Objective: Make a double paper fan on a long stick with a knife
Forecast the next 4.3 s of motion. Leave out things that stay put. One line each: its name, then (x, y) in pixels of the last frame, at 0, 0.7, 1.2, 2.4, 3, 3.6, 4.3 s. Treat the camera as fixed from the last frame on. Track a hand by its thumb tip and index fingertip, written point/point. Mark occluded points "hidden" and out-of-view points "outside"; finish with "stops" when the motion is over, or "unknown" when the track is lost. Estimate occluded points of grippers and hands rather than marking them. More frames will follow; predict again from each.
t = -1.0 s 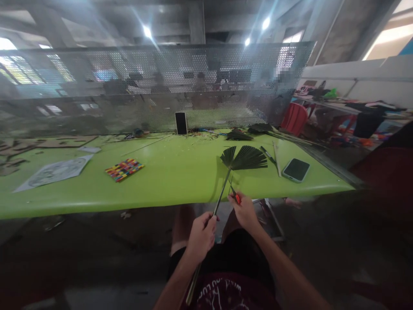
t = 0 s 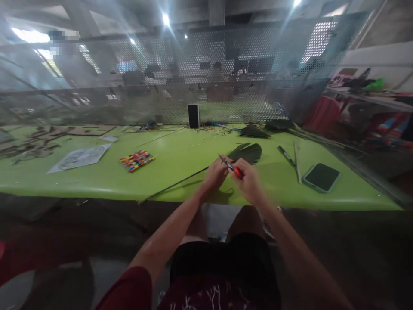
dark green fan on a long stick: (226, 164) (212, 157) (207, 158) (205, 173) (210, 169) stops
orange utility knife: (235, 171) (243, 168) (228, 165) (216, 171) (219, 166) (222, 167) (222, 165)
left hand: (231, 165)/(235, 164) (218, 151)/(221, 152) (208, 152)/(212, 152) (196, 174)/(204, 180) (208, 175)/(211, 185) (214, 179)/(215, 184) (215, 181)/(216, 185)
right hand: (232, 168)/(233, 172) (238, 169)/(240, 173) (225, 166)/(227, 171) (208, 170)/(212, 170) (215, 165)/(216, 167) (220, 166)/(219, 169) (218, 163)/(219, 166)

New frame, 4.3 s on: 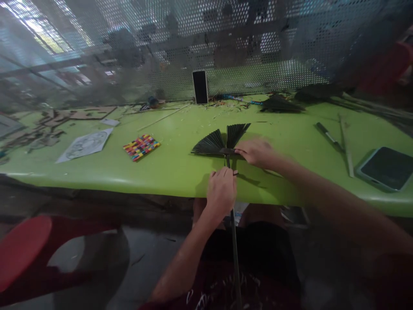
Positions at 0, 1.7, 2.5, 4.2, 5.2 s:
dark green fan on a long stick: (228, 157) (230, 153) (232, 157) (242, 136) (266, 163)
orange utility knife: (241, 152) (243, 152) (237, 151) hidden (309, 177)

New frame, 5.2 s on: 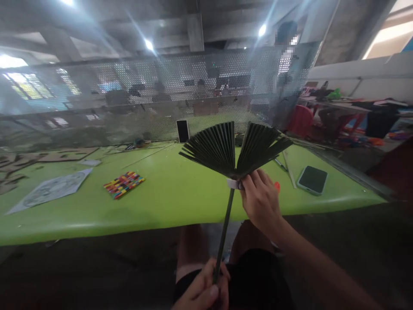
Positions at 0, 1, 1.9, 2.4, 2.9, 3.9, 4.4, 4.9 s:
dark green fan on a long stick: (234, 183) (238, 191) (235, 206) (229, 202) (236, 200) (229, 204) (221, 203) (213, 202)
orange utility knife: (255, 185) (256, 205) (271, 230) (255, 243) (247, 242) (301, 238) (285, 233) (272, 228)
left hand: (216, 283)/(222, 281) (224, 255)/(228, 252) (217, 269)/(218, 277) (216, 267)/(219, 271) (227, 262)/(227, 278) (226, 276)/(224, 280) unknown
right hand: (241, 182)/(237, 183) (241, 192)/(243, 204) (267, 203)/(264, 216) (256, 217)/(249, 228) (243, 237)/(254, 259) (313, 223)/(305, 235) unknown

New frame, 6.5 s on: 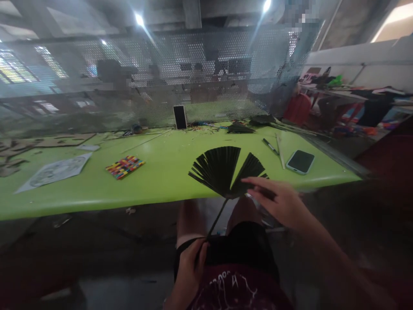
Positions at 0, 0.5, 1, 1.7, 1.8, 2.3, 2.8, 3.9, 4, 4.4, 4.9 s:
dark green fan on a long stick: (227, 198) (234, 207) (234, 205) (230, 202) (230, 198) (236, 207) (241, 211) (247, 226) (246, 224) (248, 229) (240, 240)
orange utility knife: (268, 196) (261, 188) (267, 184) (251, 198) (245, 206) (254, 208) (261, 225) (271, 235) (273, 229) (270, 235) (266, 241)
left hand: (206, 243)/(210, 245) (204, 249)/(208, 248) (205, 249)/(209, 247) (208, 249)/(212, 252) (209, 249)/(213, 258) (219, 253)/(218, 262) (221, 255)/(218, 274) (238, 241)/(243, 249) (237, 234)/(242, 248) (233, 243)/(239, 250) (232, 250)/(240, 257)
right hand: (250, 191)/(242, 184) (249, 187)/(246, 191) (254, 191)/(250, 195) (245, 195)/(241, 195) (243, 202)/(239, 202) (243, 208)/(243, 213) (254, 220)/(253, 228) (261, 236)/(263, 243) (259, 228)/(261, 233) (256, 231)/(255, 239) (255, 237)/(258, 248)

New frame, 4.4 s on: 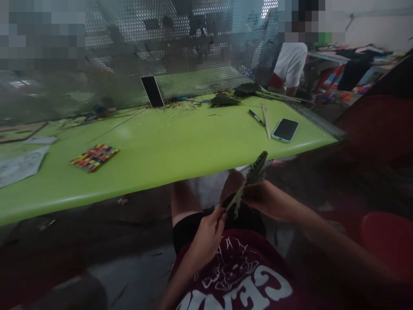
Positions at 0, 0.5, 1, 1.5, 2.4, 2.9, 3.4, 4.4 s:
dark green fan on a long stick: (237, 199) (231, 210) (234, 208) (223, 207) (207, 137) (207, 137) (202, 137) (206, 143)
orange utility knife: (257, 201) (253, 207) (259, 226) (258, 198) (225, 134) (230, 132) (231, 133) (232, 138)
left hand: (224, 213)/(230, 218) (223, 219)/(231, 223) (224, 219)/(233, 222) (218, 219)/(224, 219) (209, 136)/(211, 136) (207, 135)/(206, 136) (203, 137)/(202, 136) (206, 138)/(204, 140)
right hand: (244, 200)/(244, 207) (243, 206)/(246, 214) (245, 207)/(252, 215) (245, 200)/(246, 205) (211, 133)/(211, 136) (215, 126)/(218, 126) (214, 136)/(221, 138) (214, 143)/(221, 144)

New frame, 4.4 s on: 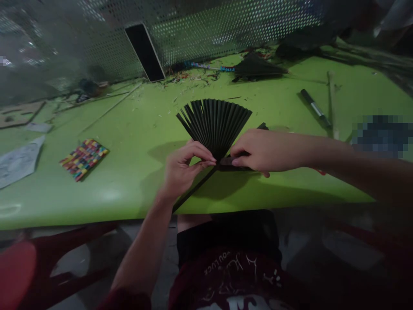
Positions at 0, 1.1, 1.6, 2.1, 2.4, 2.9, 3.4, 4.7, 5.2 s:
dark green fan on a long stick: (217, 166) (219, 169) (219, 169) (219, 169) (217, 168) (189, 162) (167, 202) (187, 264) (194, 277)
orange utility knife: (268, 166) (273, 168) (267, 165) (265, 167) (301, 162) (305, 144) (308, 151) stops
left hand: (217, 163)/(214, 163) (209, 145)/(206, 147) unknown
right hand: (232, 167)/(244, 171) (242, 171)/(251, 174) (230, 156)/(244, 163) (232, 153)/(233, 153) (267, 141)/(262, 134) (283, 130)/(281, 118) (248, 181)/(243, 158) (254, 221)/(251, 196) (257, 240)/(244, 197)

